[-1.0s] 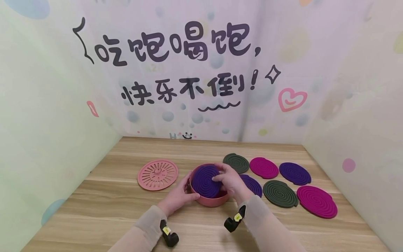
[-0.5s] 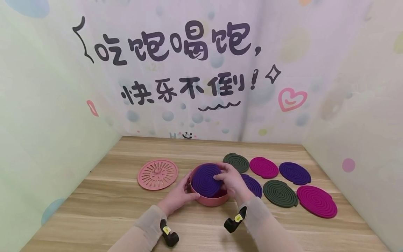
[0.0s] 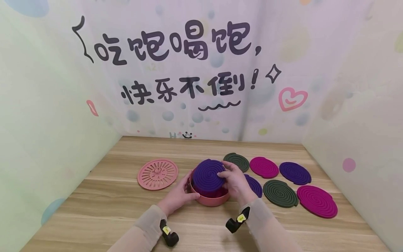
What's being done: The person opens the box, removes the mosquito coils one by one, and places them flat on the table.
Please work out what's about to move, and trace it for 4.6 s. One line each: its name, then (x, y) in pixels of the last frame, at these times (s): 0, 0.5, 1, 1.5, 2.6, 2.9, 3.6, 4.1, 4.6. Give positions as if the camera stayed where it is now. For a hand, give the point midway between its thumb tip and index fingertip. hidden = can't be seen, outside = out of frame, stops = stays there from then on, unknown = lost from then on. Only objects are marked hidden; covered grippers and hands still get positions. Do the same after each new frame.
purple mosquito coil: (209, 175) (216, 172) (232, 174) (246, 180) (265, 206) (269, 214) (270, 222) (271, 223) (272, 226)
right hand: (219, 168) (226, 166) (241, 168) (254, 172) (268, 195) (270, 201) (270, 209) (274, 207) (276, 207)

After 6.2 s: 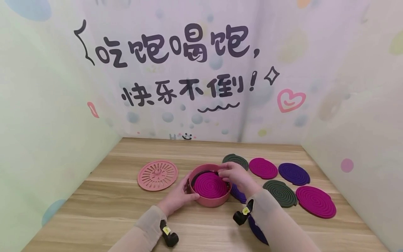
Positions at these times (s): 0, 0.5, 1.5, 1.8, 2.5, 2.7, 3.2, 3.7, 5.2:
magenta mosquito coil: (210, 185) (211, 185) (210, 185) (209, 183) (208, 182) (207, 182) (207, 181) (207, 181) (227, 175)
right hand: (218, 170) (213, 171) (212, 172) (213, 169) (214, 172) (214, 171) (214, 172) (213, 172) (235, 168)

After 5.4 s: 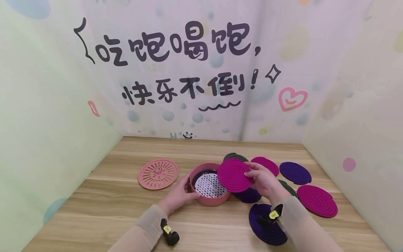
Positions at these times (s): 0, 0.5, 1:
magenta mosquito coil: (235, 176) (253, 180) (271, 192)
right hand: (243, 168) (260, 173) (277, 182)

